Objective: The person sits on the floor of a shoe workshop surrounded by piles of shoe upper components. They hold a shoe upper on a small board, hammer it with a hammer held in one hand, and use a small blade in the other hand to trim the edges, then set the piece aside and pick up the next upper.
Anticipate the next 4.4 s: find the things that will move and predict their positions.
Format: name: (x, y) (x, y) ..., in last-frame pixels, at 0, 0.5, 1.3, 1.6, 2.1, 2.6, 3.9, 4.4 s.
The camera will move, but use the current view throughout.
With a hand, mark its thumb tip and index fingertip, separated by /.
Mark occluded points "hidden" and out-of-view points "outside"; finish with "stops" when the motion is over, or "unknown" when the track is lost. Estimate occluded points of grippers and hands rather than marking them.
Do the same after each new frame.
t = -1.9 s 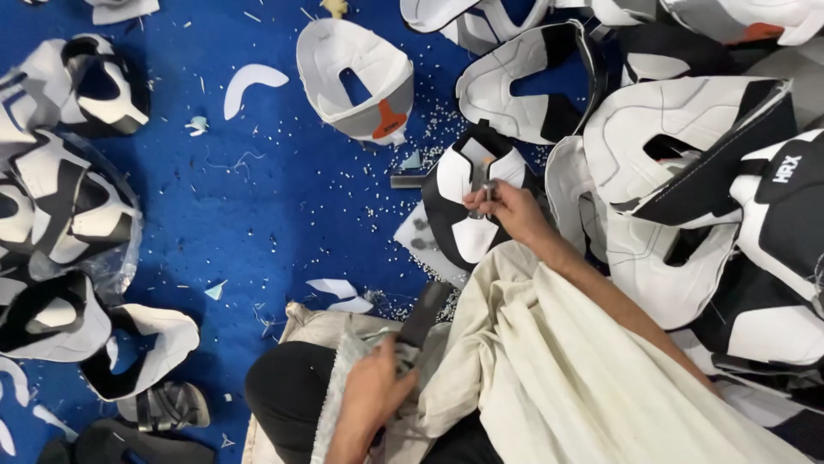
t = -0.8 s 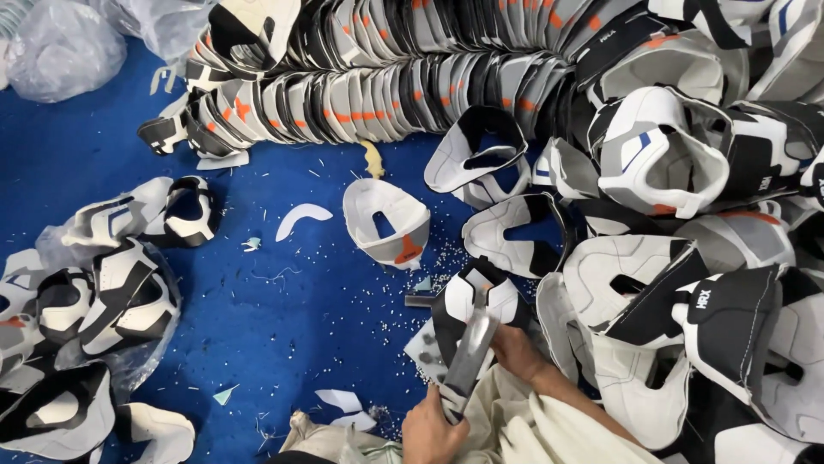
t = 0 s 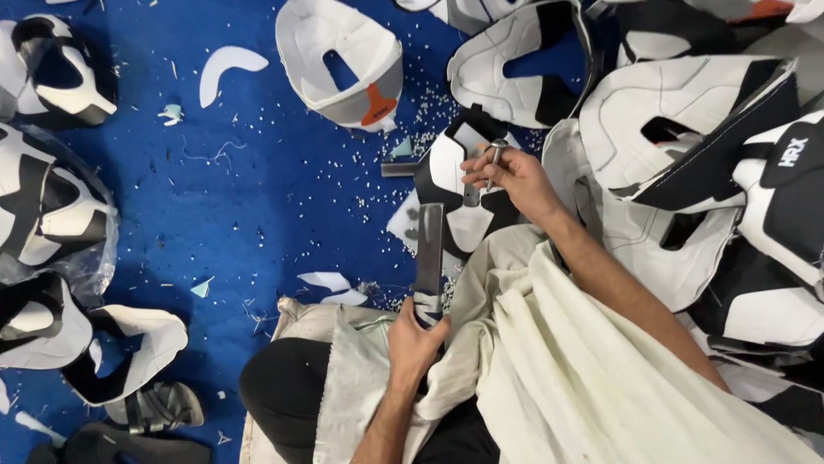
flat metal bar hammer with wrapped handle: (429, 271) (440, 261) (403, 311) (454, 238) (457, 244) (445, 285) (393, 292) (428, 249)
small metal punch: (493, 162) (481, 170) (488, 158) (487, 165) (484, 176) (494, 155) (458, 168) (465, 164)
left hand: (447, 316)/(426, 308) (460, 315)/(428, 287) (465, 335)/(401, 313) (456, 287)/(429, 266) (462, 275)/(435, 244) (463, 274)/(443, 267) (438, 338)/(400, 313) (442, 296)/(415, 288)
right hand: (485, 165)/(478, 168) (477, 182)/(470, 180) (480, 173)/(474, 172) (480, 197)/(466, 177) (482, 169)/(473, 159) (486, 156)/(483, 160) (450, 181)/(446, 180) (455, 176)/(449, 171)

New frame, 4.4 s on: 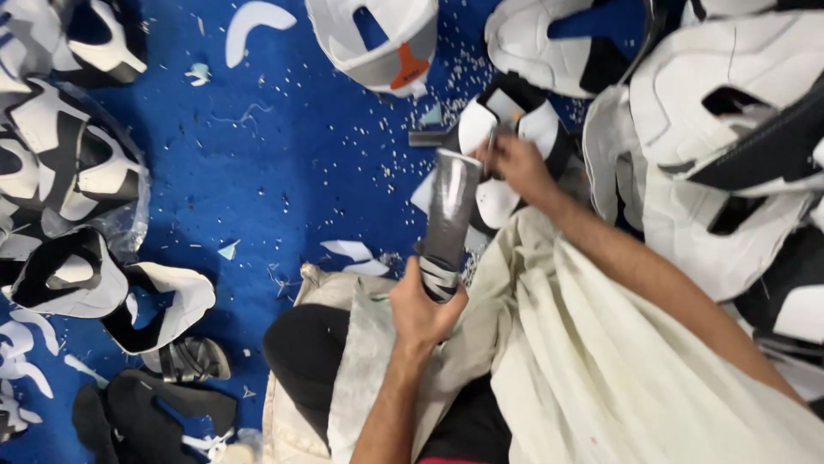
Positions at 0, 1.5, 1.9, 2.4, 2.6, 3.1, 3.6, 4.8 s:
flat metal bar hammer with wrapped handle: (448, 232) (460, 225) (448, 220) (458, 219) (432, 259) (419, 306) stops
small metal punch: (492, 147) (503, 115) (486, 142) (482, 134) (535, 105) (562, 133) (566, 128) (537, 191)
black and white shoe upper: (505, 148) (505, 148) (505, 148) (505, 148) (505, 148) (498, 166) outside hidden
white and grey shoe upper with blue stripes and orange heel: (373, 31) (373, 31) (373, 31) (373, 31) (373, 31) (373, 31) (364, 32) (494, 144)
left hand: (459, 281)/(433, 271) (465, 272)/(439, 250) (459, 264)/(434, 248) (461, 247)/(431, 224) (434, 312)/(403, 297) (475, 170)/(443, 167) (400, 87)/(394, 77) (463, 228)/(481, 192)
right hand: (480, 160)/(475, 154) (494, 119)/(488, 122) (488, 149)/(471, 134) (476, 131)/(473, 122) (533, 101)/(525, 103) (557, 139)/(551, 123) (564, 132)/(549, 126) (542, 203)/(522, 167)

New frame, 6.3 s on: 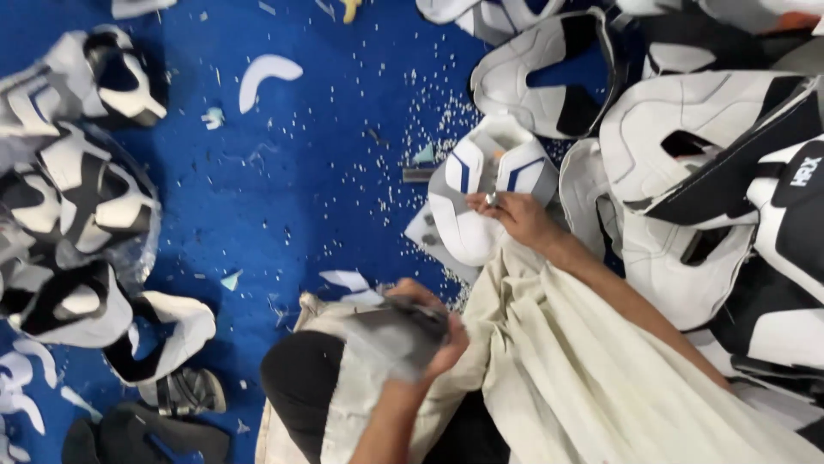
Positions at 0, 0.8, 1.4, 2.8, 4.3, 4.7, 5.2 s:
flat metal bar hammer with wrapped handle: (402, 335) (430, 333) (474, 230) (435, 233) (439, 250) (375, 394) (388, 305)
small metal punch: (491, 202) (498, 189) hidden (525, 128) (483, 175) (471, 171) (479, 151)
left hand: (456, 311)/(422, 291) (468, 307)/(445, 296) (475, 281)/(450, 266) (459, 287)/(435, 271) (455, 298)/(431, 285) (455, 310)/(418, 296) (460, 313)/(432, 306)
right hand: (483, 210)/(473, 196) (487, 194)/(482, 188) (500, 194)/(482, 181) (521, 127)/(514, 128) (474, 175)/(464, 177) (463, 177)/(456, 174) (473, 157)/(467, 157)

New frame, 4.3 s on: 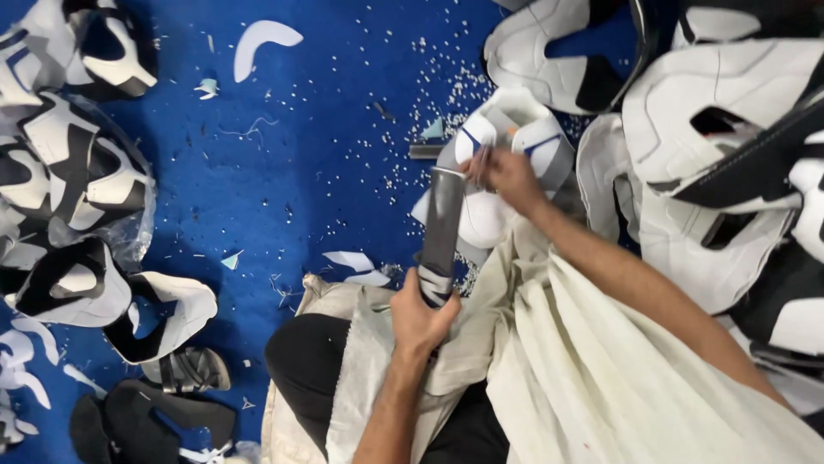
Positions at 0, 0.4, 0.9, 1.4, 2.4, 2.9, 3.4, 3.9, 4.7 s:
flat metal bar hammer with wrapped handle: (440, 241) (373, 387) (387, 297) (424, 245) (423, 219) (416, 241) (409, 314) (433, 299) (433, 299)
small metal punch: (485, 165) (474, 161) (482, 140) (487, 132) (489, 120) (541, 105) (576, 133) (575, 85) (517, 145)
white and grey shoe upper with blue stripes and orange heel: (502, 165) (502, 165) (502, 165) (502, 165) (502, 165) (502, 165) (502, 165) (499, 77) (48, 195)
black and white shoe upper: (564, 49) (564, 49) (564, 49) (564, 49) (564, 49) (564, 49) (564, 49) (564, 49) (457, 122)
left hand: (456, 290)/(431, 277) (455, 302)/(418, 287) (461, 305)/(433, 297) (468, 279)/(422, 246) (458, 272)/(431, 260) (434, 295)/(406, 284) (420, 346)/(385, 324) (438, 119)/(415, 103) (493, 215)/(433, 168)
right hand: (477, 165)/(466, 167) (466, 167)/(459, 163) (476, 147)/(470, 147) (476, 134)/(475, 134) (480, 119)/(477, 122) (546, 95)/(535, 96) (569, 136)/(565, 120) (562, 88)/(553, 77) (502, 139)/(494, 104)

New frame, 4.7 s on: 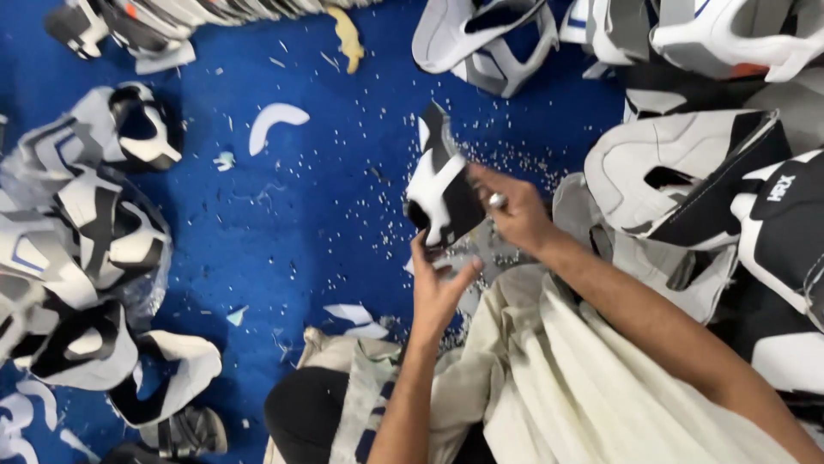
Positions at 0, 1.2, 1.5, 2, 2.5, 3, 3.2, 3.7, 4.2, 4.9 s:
flat metal bar hammer with wrapped handle: (380, 406) (380, 406) (380, 406) (398, 373) (415, 344) (389, 324) (403, 301) (447, 273) (453, 304) (456, 265)
small metal punch: (496, 201) (514, 239) (518, 247) (546, 215) (495, 211) (490, 217) (489, 226) (501, 216) (492, 243) (506, 194)
black and white shoe upper: (440, 183) (487, 220) (485, 225) (481, 224) (484, 217) stops
left hand: (478, 264)/(423, 223) (470, 285)/(478, 269) (490, 309)/(487, 285) (457, 265)/(420, 233) (426, 388)/(394, 349) (408, 375)/(374, 335) (434, 368)/(388, 314) (461, 320)/(440, 307) (477, 331)/(451, 308) (473, 310)/(449, 300)
right hand: (482, 196)/(473, 167) (532, 287)/(496, 254) (526, 250)/(504, 232) (553, 218)/(541, 201) (484, 217)/(484, 216) (487, 223)/(486, 224) (487, 232)/(475, 226) (496, 209)/(491, 216) (491, 242)/(481, 235) (496, 195)/(491, 201)

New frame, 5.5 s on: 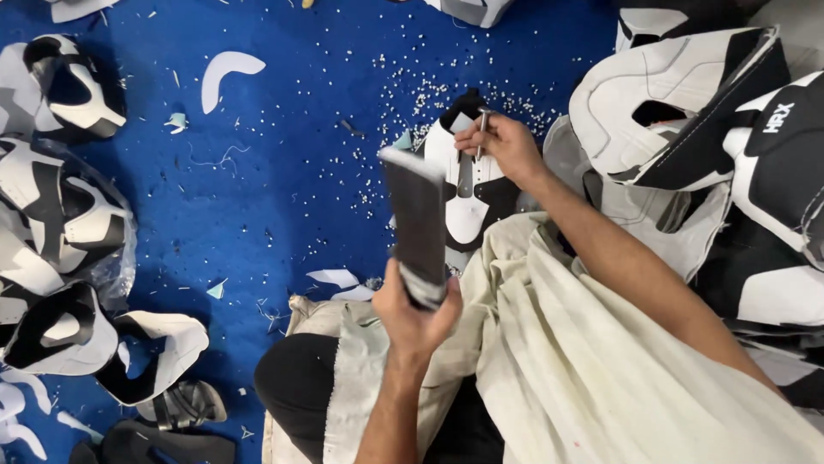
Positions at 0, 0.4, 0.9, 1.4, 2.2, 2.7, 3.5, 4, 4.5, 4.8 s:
flat metal bar hammer with wrapped handle: (418, 232) (430, 232) (444, 214) (370, 281) (345, 366) (383, 253) (435, 226) (426, 236) (415, 258) (393, 288)
small metal punch: (482, 133) (489, 142) (479, 148) (447, 166) (452, 161) (456, 158) (453, 163) (451, 166) (457, 142) (529, 99)
left hand: (453, 278)/(419, 258) (452, 271)/(430, 264) (457, 264)/(431, 244) (422, 325)/(389, 302) (426, 346)/(444, 319) (435, 295)/(411, 284) (442, 273)/(409, 249) (434, 266)/(417, 268) (434, 258)/(413, 255) (406, 325)/(372, 322)
right hand: (476, 134)/(471, 138) (483, 146)/(474, 151) (486, 151)/(468, 135) (442, 176)/(436, 176) (444, 170)/(441, 171) (451, 153)/(448, 160) (455, 173)/(440, 162) (449, 162)/(441, 154) (449, 143)/(447, 133) (527, 89)/(516, 94)

